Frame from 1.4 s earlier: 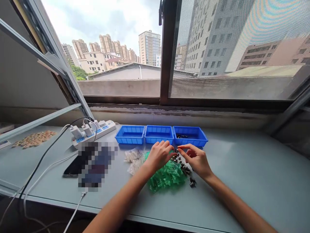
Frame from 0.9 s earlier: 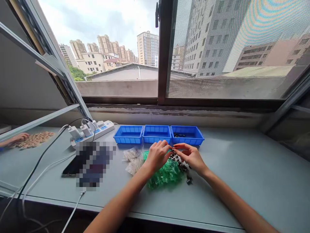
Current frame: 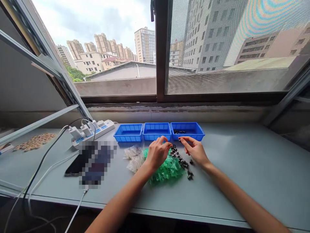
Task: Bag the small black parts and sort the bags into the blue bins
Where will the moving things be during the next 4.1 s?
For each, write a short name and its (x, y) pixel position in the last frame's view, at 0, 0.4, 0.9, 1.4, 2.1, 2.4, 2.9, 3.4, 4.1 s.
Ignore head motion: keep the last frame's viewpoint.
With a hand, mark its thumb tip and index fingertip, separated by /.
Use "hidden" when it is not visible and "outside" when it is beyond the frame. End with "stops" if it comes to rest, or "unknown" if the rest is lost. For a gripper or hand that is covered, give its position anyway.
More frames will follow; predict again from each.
small black part: (179, 138) (187, 133) (188, 133) hidden hidden hidden hidden hidden hidden
small black part: (190, 176) (190, 176) (190, 176) (190, 176) (190, 176) (190, 176) (185, 161) (184, 155) (185, 151)
left hand: (171, 146)/(170, 146) (173, 152)/(171, 150) (172, 149)/(172, 149) (171, 149)/(171, 148) (173, 149)/(170, 149) (173, 148)/(170, 149) stops
right hand: (180, 139)/(178, 140) (186, 134)/(185, 134) (187, 134)/(186, 131) (181, 142)/(180, 143) (186, 170)/(181, 155) (189, 177)/(177, 157) (186, 165)/(180, 156) (185, 157)/(182, 156) (185, 154)/(182, 153)

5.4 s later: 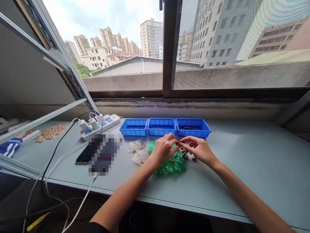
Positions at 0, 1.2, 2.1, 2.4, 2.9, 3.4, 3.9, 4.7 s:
small black part: (178, 143) (191, 131) hidden hidden hidden hidden hidden hidden
small black part: hidden (195, 157) (195, 157) (195, 157) (189, 150) (185, 146) (185, 138) (181, 139)
left hand: (179, 146)/(177, 144) (174, 143)/(172, 142) (175, 138)/(173, 143) (174, 137)/(172, 142) (174, 137)/(172, 142) (174, 138)/(172, 143) (175, 139)/(173, 143) (182, 149)/(180, 141)
right hand: (179, 143)/(179, 144) (190, 131)/(188, 133) (193, 129)/(191, 128) (186, 146)/(189, 147) (191, 151)/(187, 151) (186, 147)/(183, 146) (186, 139)/(183, 137) (180, 141)/(180, 137)

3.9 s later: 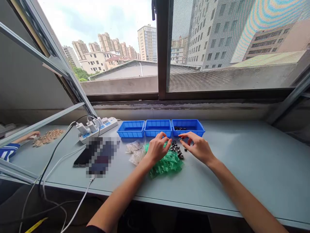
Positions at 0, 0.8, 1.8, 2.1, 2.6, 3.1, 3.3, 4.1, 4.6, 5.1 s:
small black part: (180, 138) (176, 139) (180, 136) (189, 130) (191, 128) hidden hidden hidden hidden hidden
small black part: hidden hidden hidden (187, 149) (187, 149) (187, 149) (185, 147) (176, 142) stops
left hand: (171, 140)/(169, 143) (178, 149)/(175, 142) (173, 141)/(172, 135) (172, 140)/(173, 135) (172, 140)/(172, 136) (171, 140)/(172, 136) (171, 141)/(172, 137) (176, 145)/(173, 143) stops
right hand: (181, 139)/(178, 138) (175, 141)/(175, 137) (181, 135)/(177, 136) (188, 130)/(188, 130) (190, 129)/(190, 128) (183, 140)/(182, 140) (184, 148)/(184, 148) (175, 142)/(174, 139) (175, 143)/(175, 140) (175, 143)/(173, 140)

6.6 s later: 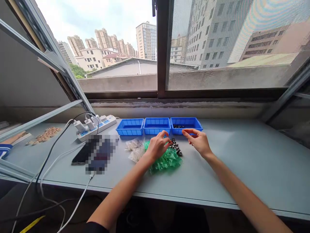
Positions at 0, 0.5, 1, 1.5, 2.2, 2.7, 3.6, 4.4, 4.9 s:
small black part: (183, 131) (190, 126) hidden hidden hidden hidden hidden hidden hidden
small black part: hidden hidden hidden hidden (177, 148) (175, 144) (175, 140) (177, 134) (175, 135)
left hand: (171, 143)/(169, 143) (172, 140)/(169, 142) (172, 141)/(170, 141) (172, 142)/(170, 142) (171, 144)/(169, 146) (169, 147)/(168, 146) (176, 137)/(174, 140) (179, 137)/(176, 138) (178, 137)/(175, 137)
right hand: (181, 131)/(182, 132) (189, 126)/(188, 126) (179, 137)/(178, 130) (177, 145)/(176, 140) (177, 150)/(175, 146) (176, 147)/(172, 145) (173, 141)/(172, 141) (177, 135)/(175, 133) (176, 136)/(175, 132)

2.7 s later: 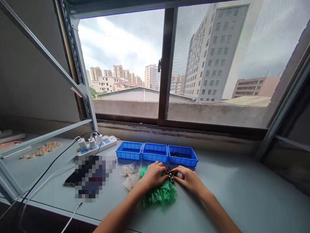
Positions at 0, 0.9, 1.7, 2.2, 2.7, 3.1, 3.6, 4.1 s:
small black part: (173, 175) (173, 169) (175, 164) (173, 164) (176, 164) (178, 162) (183, 160) (187, 158)
left hand: (167, 177)/(166, 177) (174, 167)/(172, 170) (177, 167)/(174, 167) (176, 167)/(173, 166) (175, 165)/(174, 166) (172, 161)/(172, 163) (171, 161)/(170, 163) (169, 156)/(168, 163)
right hand: (174, 178)/(170, 175) (171, 170)/(171, 170) (174, 164)/(174, 162) (174, 165)/(173, 160) (175, 163)/(175, 162) (176, 162)/(176, 162) (181, 159)/(183, 159) (184, 157)/(186, 157)

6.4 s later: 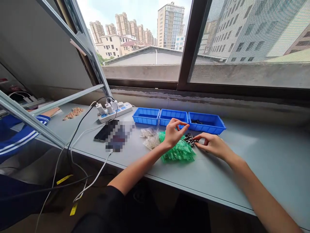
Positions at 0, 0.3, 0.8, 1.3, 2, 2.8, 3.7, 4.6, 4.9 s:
small black part: (195, 141) (195, 141) (194, 140) (193, 139) (193, 129) (196, 124) hidden hidden hidden
small black part: hidden hidden hidden hidden hidden hidden (197, 144) (193, 137) (194, 134)
left hand: (189, 125)/(188, 126) (195, 137)/(193, 139) (194, 142)/(192, 143) (193, 139)/(190, 137) (191, 131)/(191, 128) (187, 128)/(189, 127) (189, 134)/(192, 128) (189, 131)/(190, 127) (188, 133)/(188, 130)
right hand: (196, 144)/(193, 142) (195, 143)/(193, 141) (193, 141)/(194, 140) (192, 139)/(193, 138) (195, 130)/(191, 127) (198, 124)/(191, 126) (201, 124)/(201, 121) (193, 139)/(191, 139) (193, 137)/(191, 136)

